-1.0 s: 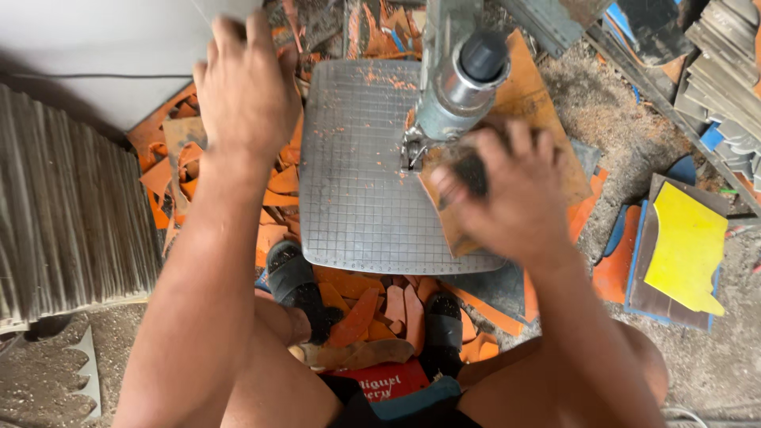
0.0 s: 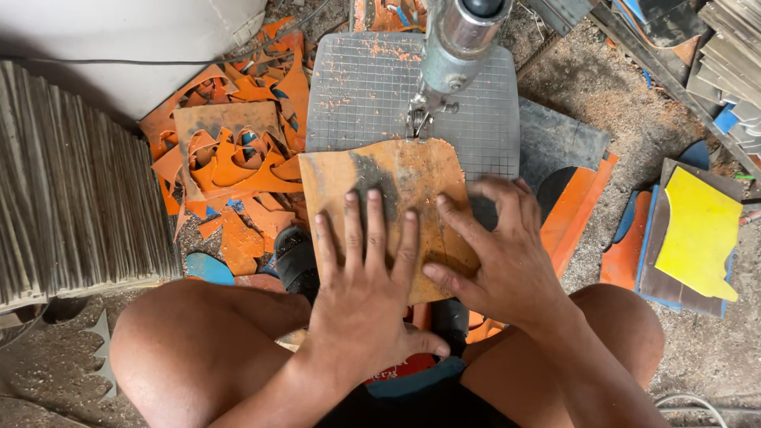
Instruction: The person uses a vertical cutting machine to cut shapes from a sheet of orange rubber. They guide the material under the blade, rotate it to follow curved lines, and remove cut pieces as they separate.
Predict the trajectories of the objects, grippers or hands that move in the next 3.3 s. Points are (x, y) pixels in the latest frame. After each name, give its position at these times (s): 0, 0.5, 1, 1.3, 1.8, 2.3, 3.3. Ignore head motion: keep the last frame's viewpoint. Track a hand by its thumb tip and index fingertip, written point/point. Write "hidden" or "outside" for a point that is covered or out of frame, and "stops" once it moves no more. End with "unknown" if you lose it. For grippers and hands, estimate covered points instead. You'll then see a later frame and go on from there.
stained orange rubber sheet: (390, 220) (386, 224) (393, 219) (391, 216) (385, 210) (382, 205) (378, 184)
left hand: (447, 325)/(400, 206) (449, 301)/(411, 218) (429, 270)/(416, 217) (424, 265)/(415, 214) (435, 275)/(412, 210) (403, 245)/(407, 198) (401, 225)/(408, 176)
right hand: (426, 271)/(446, 198) (427, 273)/(432, 205) (436, 270)/(437, 200) (434, 266)/(436, 197) (423, 263)/(432, 193) (423, 238)/(429, 186) (431, 199)/(430, 166)

